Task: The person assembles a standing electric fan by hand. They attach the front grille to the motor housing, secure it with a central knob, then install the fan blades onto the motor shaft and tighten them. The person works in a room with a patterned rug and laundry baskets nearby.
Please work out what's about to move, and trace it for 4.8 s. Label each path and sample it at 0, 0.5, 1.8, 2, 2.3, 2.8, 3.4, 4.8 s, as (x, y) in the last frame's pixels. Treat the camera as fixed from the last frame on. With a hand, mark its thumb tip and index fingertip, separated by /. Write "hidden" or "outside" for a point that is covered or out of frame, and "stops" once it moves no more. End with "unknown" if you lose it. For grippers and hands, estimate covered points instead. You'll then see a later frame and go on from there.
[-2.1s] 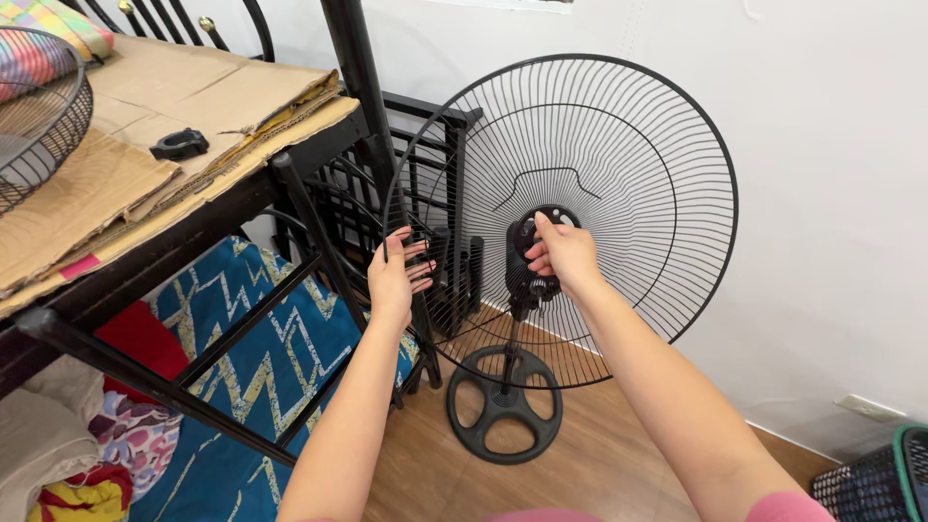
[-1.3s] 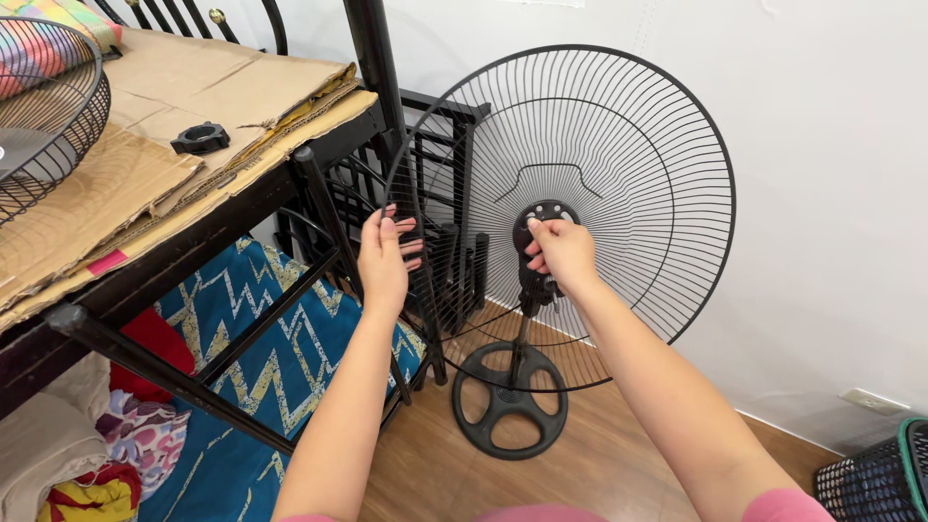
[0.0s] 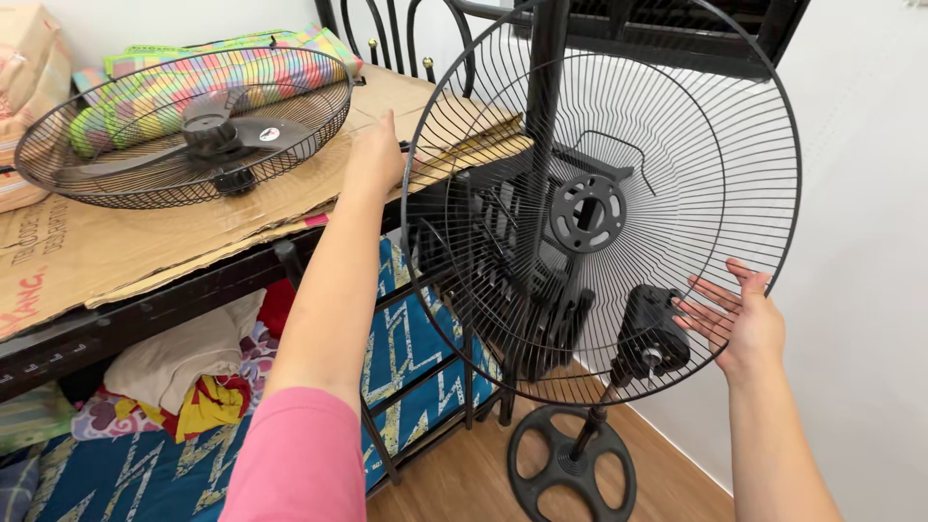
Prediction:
black wire fan grille with handle: (594, 206) (647, 240) (680, 285) (672, 288) (673, 293) (673, 357) (656, 363) (657, 382)
black plastic locking ring nut: (410, 146) (430, 149) (661, 280) (653, 281) (656, 284) (566, 270) (559, 302) (556, 327)
left hand: (417, 162)/(383, 109) (445, 174)/(418, 122) (649, 289)/(663, 251) (643, 284)/(657, 247) (644, 289)/(653, 260) (572, 272)/(570, 259) (563, 302)/(561, 288) (560, 325)/(560, 313)
right hand: (767, 272)/(728, 265) (825, 310)/(777, 299) (877, 362)/(831, 352) (865, 359)/(819, 350) (870, 366)/(825, 355) (846, 440)/(822, 424) (804, 448)/(792, 434) (806, 459)/(793, 449)

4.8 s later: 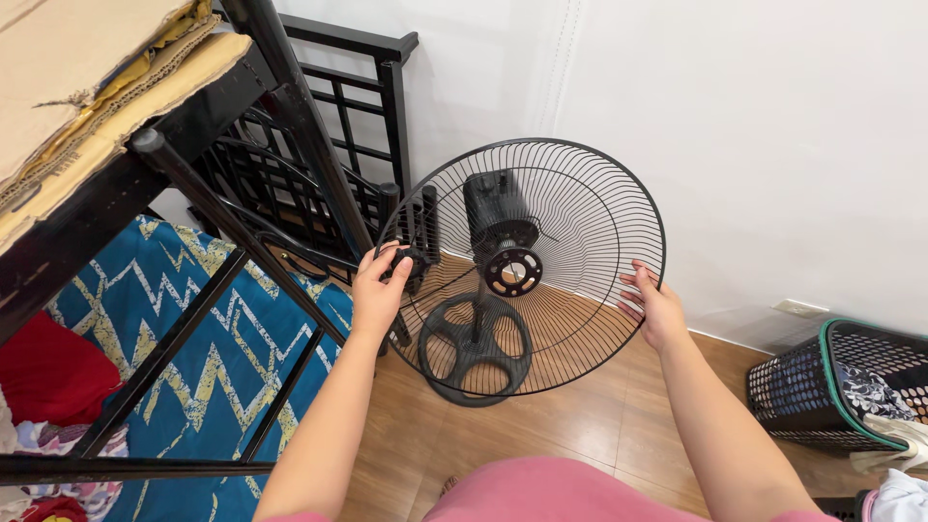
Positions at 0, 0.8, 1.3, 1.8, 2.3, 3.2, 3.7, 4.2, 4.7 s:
black wire fan grille with handle: (519, 267) (516, 250) (516, 245) (516, 240) stops
black plastic locking ring nut: (407, 262) (402, 252) (402, 252) (397, 252) (399, 249) (403, 243) (405, 242) stops
left hand: (410, 261)/(404, 246) (417, 252)/(408, 240) (414, 252)/(405, 238) (410, 249)/(399, 237) (410, 244)/(398, 234) (409, 240)/(397, 231) (410, 238)/(398, 231) (410, 236)/(400, 230) (396, 237)/(401, 230)
right hand: (643, 269)/(632, 264) (645, 239)/(629, 241) (640, 233)/(626, 231) (629, 240)/(623, 241) (614, 236)/(620, 246) (505, 226)/(504, 218) (434, 262)/(431, 229) (416, 258)/(410, 225) (415, 261)/(414, 224)

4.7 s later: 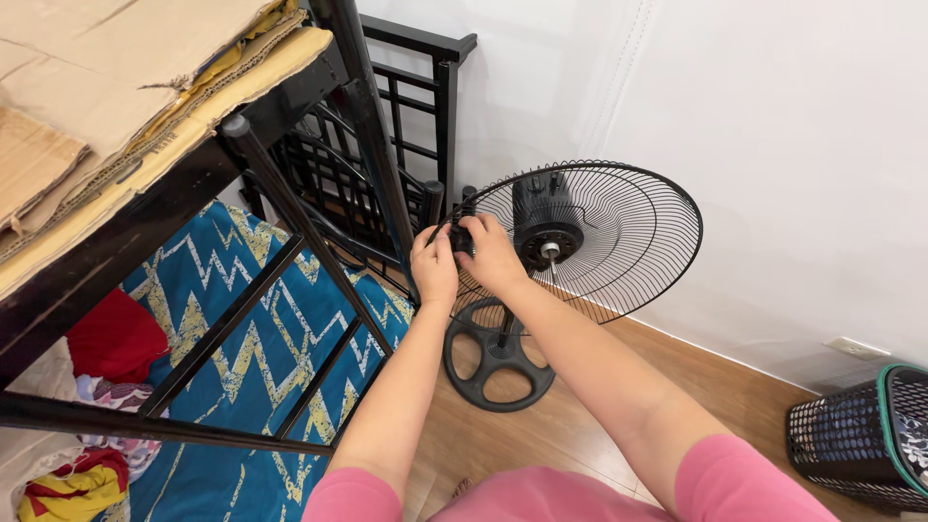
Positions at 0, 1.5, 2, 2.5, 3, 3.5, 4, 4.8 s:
black plastic locking ring nut: (460, 238) (580, 262) (579, 266) (582, 266) (580, 267) (579, 274) (579, 270) (589, 283)
left hand: (444, 233)/(449, 227) (442, 247)/(461, 222) (464, 222)/(469, 186) (498, 200)/(505, 163) (542, 187)/(540, 169) (509, 174)/(538, 158) (530, 174)/(545, 158) (526, 175)/(558, 158)
right hand: (460, 259)/(464, 222) (576, 246)/(570, 238) (574, 249)/(571, 239) (571, 248)/(568, 240) (569, 248)/(562, 239) (565, 257)/(562, 248) (564, 249)/(564, 242) (577, 260)/(575, 255)

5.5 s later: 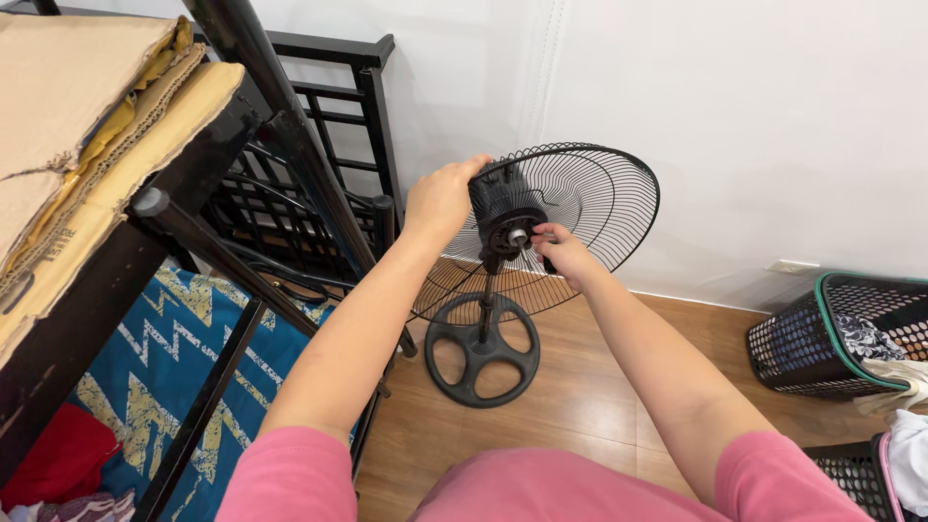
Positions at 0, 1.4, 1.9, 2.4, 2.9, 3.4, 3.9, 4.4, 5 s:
black plastic locking ring nut: (550, 264) (512, 298) (495, 282) (491, 279) (496, 295) (490, 281) (526, 301) (566, 253) (551, 243)
right hand: (537, 248)/(534, 231) (501, 288)/(522, 251) (487, 265)/(502, 245) (490, 262)/(519, 243) (492, 279)/(520, 254) (486, 265)/(518, 244) (522, 286)/(525, 282) (551, 270)/(582, 229) (536, 266)/(585, 226)

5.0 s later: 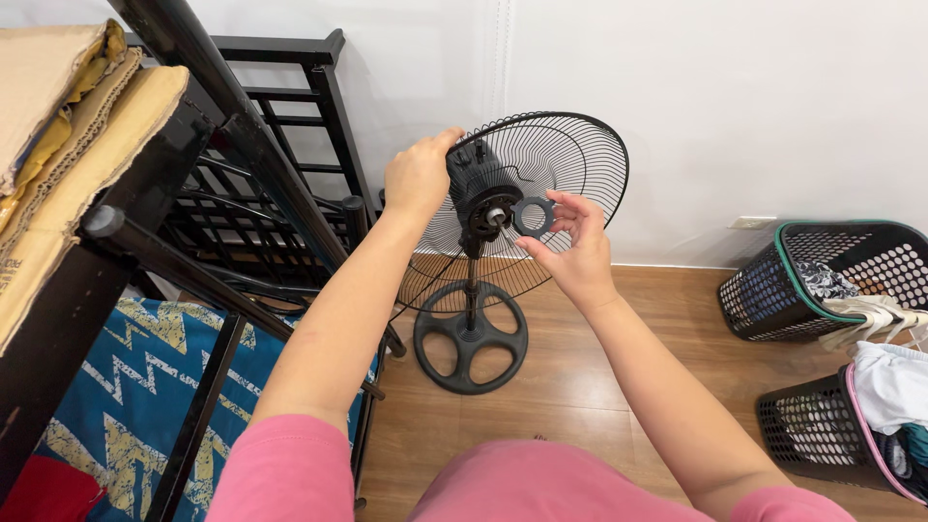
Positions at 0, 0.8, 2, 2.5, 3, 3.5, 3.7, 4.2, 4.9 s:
black plastic locking ring nut: (532, 218) (505, 229) (496, 211) stops
right hand: (520, 243)/(563, 196) (494, 234)/(514, 229) (486, 222)/(514, 214) (502, 203)/(509, 218) (500, 204)/(493, 222) (497, 205)/(511, 212) (481, 222)/(514, 210) (503, 206)/(508, 218) (508, 204)/(493, 223)

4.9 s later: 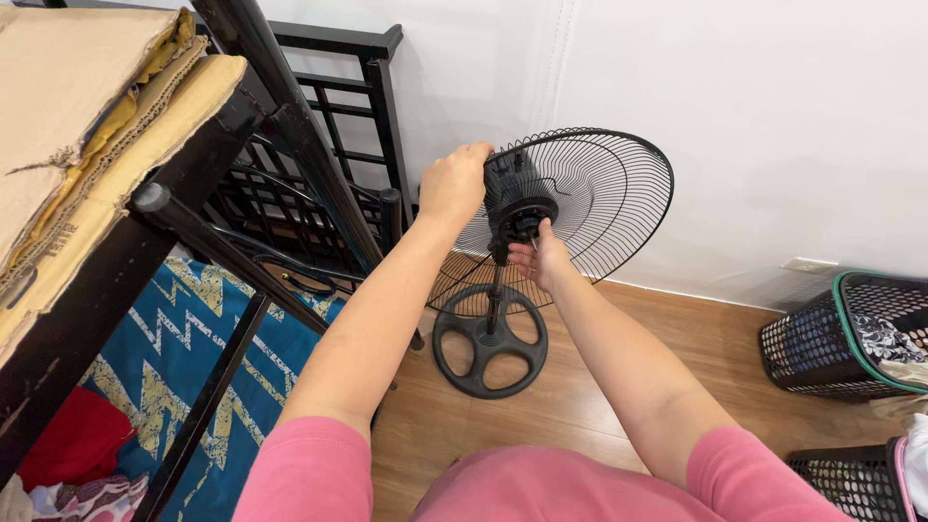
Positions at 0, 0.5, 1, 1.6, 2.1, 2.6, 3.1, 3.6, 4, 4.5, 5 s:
right hand: (544, 217)/(526, 233) (524, 218)/(543, 229) (532, 220)/(529, 237) (509, 235)/(548, 222) (510, 234)/(546, 223) (525, 223)/(530, 236) (546, 218)/(549, 231) (518, 222)/(539, 230) (527, 218)/(527, 236) (512, 225)/(545, 226) (537, 221)/(518, 248)

